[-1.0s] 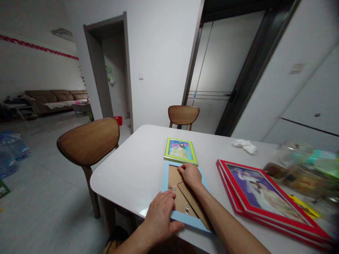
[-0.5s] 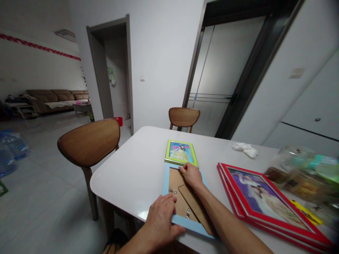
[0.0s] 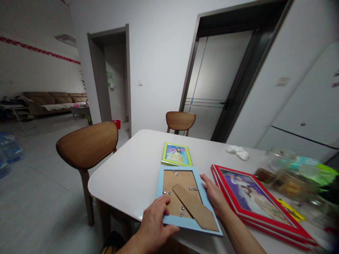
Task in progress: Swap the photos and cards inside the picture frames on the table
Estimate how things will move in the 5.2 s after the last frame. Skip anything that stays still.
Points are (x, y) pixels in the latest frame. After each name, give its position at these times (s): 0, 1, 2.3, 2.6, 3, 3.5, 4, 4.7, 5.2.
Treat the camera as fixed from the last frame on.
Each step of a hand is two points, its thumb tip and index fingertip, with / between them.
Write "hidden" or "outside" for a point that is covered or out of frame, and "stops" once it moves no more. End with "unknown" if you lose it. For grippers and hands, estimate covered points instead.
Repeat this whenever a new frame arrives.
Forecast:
light blue picture frame: (184, 198) (166, 188) (253, 193) (255, 196) stops
lime green picture frame: (177, 155) (177, 155) (177, 155) (179, 153) (179, 169) (180, 192) (170, 174) (175, 190) (177, 189)
brown backing board with stand: hidden hidden hidden hidden hidden hidden (176, 177) (175, 190) (176, 188)
girl photo with beige card: (176, 154) (176, 154) (176, 154) (178, 153) (179, 168) (179, 191) hidden hidden hidden
left hand: (175, 229)/(172, 207) (151, 195)/(147, 182) (225, 186)/(216, 173) (186, 172)/(183, 161) (184, 193)/(180, 187) (197, 240)/(202, 226) (167, 180)/(161, 165) (158, 206)/(158, 193) (164, 202)/(161, 186)
right hand: (202, 177)/(195, 177) (184, 201)/(184, 192) (295, 210)/(289, 198) (212, 198)/(203, 185) (203, 194)/(202, 183) (209, 204)/(209, 191) (188, 189)/(186, 179) (186, 210)/(189, 197) (174, 204)/(170, 203)

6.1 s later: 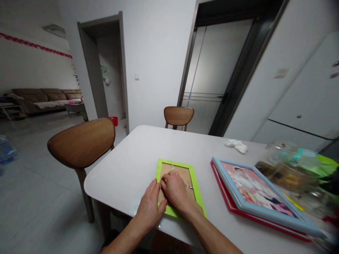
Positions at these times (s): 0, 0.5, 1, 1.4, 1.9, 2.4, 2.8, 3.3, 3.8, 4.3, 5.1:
lime green picture frame: (178, 186) (179, 189) (179, 191) (180, 190) (180, 190) (181, 196) (181, 192) (185, 191) (188, 191) (190, 196) (190, 194)
brown backing board with stand: (179, 183) (176, 189) (178, 190) (180, 189) (179, 188) (177, 180) (150, 174) (140, 181) (137, 181) stops
girl photo with beige card: hidden hidden hidden hidden hidden hidden (182, 189) (185, 188) (172, 170) (161, 184) (165, 182)
left hand: (162, 201)/(161, 183) (164, 201)/(162, 183) (165, 201)/(160, 183) (165, 201)/(161, 183) (165, 201)/(160, 183) (165, 185)/(164, 181) (140, 173)/(138, 176) (136, 178)/(135, 168) (168, 184)/(172, 169) (145, 190)/(146, 180) (158, 195)/(166, 186)
right hand: (164, 179)/(163, 181) (176, 168)/(176, 169) (181, 174)/(177, 166) (193, 184)/(187, 183) (183, 196)/(180, 184) (183, 189)/(180, 177) (194, 187)/(196, 178) (204, 186)/(204, 176) (200, 183)/(207, 171) (208, 194)/(208, 185) (200, 192)/(200, 183)

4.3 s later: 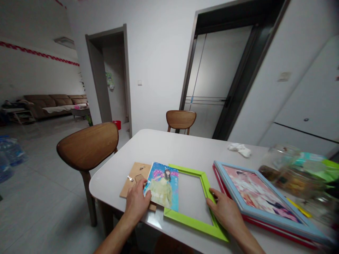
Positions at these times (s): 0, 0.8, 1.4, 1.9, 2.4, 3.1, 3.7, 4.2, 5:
lime green picture frame: (191, 198) (191, 195) (192, 197) (192, 197) (192, 197) (192, 197) (192, 197) (192, 197) (183, 186)
brown backing board with stand: (138, 181) (138, 181) (138, 181) (138, 181) (138, 181) (140, 181) (160, 172) (196, 187) (183, 186)
girl photo with beige card: (163, 186) (166, 182) (186, 177) (193, 190) (190, 191) (184, 198) (184, 198) hidden hidden
left hand: (147, 191)/(148, 181) (160, 196)/(167, 188) (175, 184)/(176, 179) (179, 213)/(178, 195) (181, 214)/(182, 196) (133, 200)/(133, 184) (154, 195)/(156, 169) (201, 219)/(190, 183) (173, 213)/(175, 203)
right hand: (209, 197)/(210, 188) (202, 195)/(201, 186) (195, 182)/(192, 177) (204, 189)/(195, 178) (202, 188)/(203, 190) (144, 199)/(148, 188) (177, 187)/(174, 175) (218, 199)/(213, 188) (191, 202)/(187, 196)

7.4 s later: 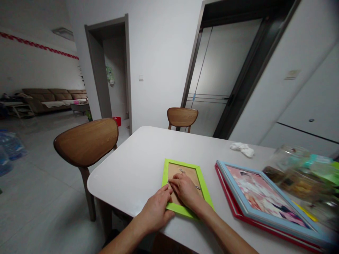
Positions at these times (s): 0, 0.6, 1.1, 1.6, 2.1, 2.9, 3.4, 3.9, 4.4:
light blue picture frame: (263, 195) (263, 195) (263, 195) (263, 195) (263, 195) (275, 225) (210, 186) (189, 173) (189, 158)
lime green picture frame: (185, 186) (184, 187) (184, 186) (183, 183) (209, 175) (271, 193) (209, 165) (188, 155) (195, 168)
girl photo with beige card: hidden hidden hidden hidden (210, 172) (268, 191) (208, 164) (188, 155) (196, 165)
stack of red picture frames: (254, 221) (254, 221) (254, 221) (254, 221) (254, 221) (267, 228) (207, 190) (189, 176) (188, 177)
left hand: (171, 213)/(175, 204) (171, 213)/(174, 204) (170, 214)/(175, 202) (173, 208)/(171, 189) (214, 197)/(189, 167) (263, 210)/(244, 185) (193, 168)/(189, 165) (172, 157)/(169, 156) (209, 141)/(185, 116)
right hand: (172, 182)/(171, 185) (180, 167)/(180, 170) (180, 165)/(181, 167) (201, 167)/(198, 167) (221, 179)/(215, 170) (298, 195)/(289, 191) (229, 177)/(221, 169) (207, 162)/(205, 155) (205, 147)/(218, 122)

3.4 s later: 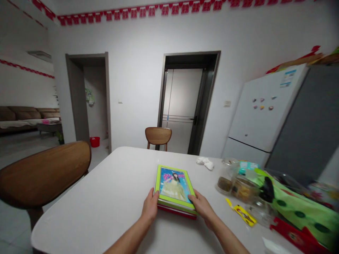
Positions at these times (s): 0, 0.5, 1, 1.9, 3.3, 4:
light blue picture frame: (175, 207) (157, 196) (155, 181) stops
lime green picture frame: (174, 185) (157, 177) (148, 193) (154, 178) (155, 248) (157, 251)
brown backing board with stand: hidden hidden hidden hidden (154, 243) (156, 251)
girl photo with beige card: (174, 184) (157, 176) (149, 189) (154, 177) hidden hidden
stack of red picture frames: (175, 212) (157, 200) (152, 201) stops
left hand: (159, 190)/(158, 187) (141, 181)/(139, 180) (155, 167)/(142, 144) (143, 182)/(148, 196) outside (138, 242)/(137, 215)
right hand: (189, 195)/(184, 188) (172, 182)/(172, 175) (153, 172)/(165, 148) (153, 188)/(155, 184) (177, 239)/(177, 216) (158, 215)/(157, 214)

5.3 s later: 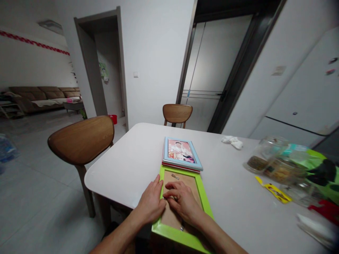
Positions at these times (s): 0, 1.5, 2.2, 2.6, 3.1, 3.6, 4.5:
lime green picture frame: (182, 205) (184, 206) (183, 203) (189, 214) (192, 206) (200, 208) (194, 208)
brown backing board with stand: (182, 204) (183, 205) (183, 203) (167, 193) (138, 186) (135, 186) (135, 186)
girl photo with beige card: hidden hidden hidden (197, 214) (197, 214) (201, 203) (160, 195)
left hand: (161, 200)/(163, 181) (163, 202)/(164, 181) (169, 200)/(164, 182) (151, 182)/(151, 185) (128, 178)/(127, 173) (225, 246)/(215, 201) (140, 204)/(141, 192)
right hand: (169, 197)/(162, 197) (184, 227)/(181, 226) (190, 209)/(182, 193) (189, 196)/(188, 183) (211, 199)/(210, 185) (220, 194)/(226, 179) (216, 200)/(216, 193)

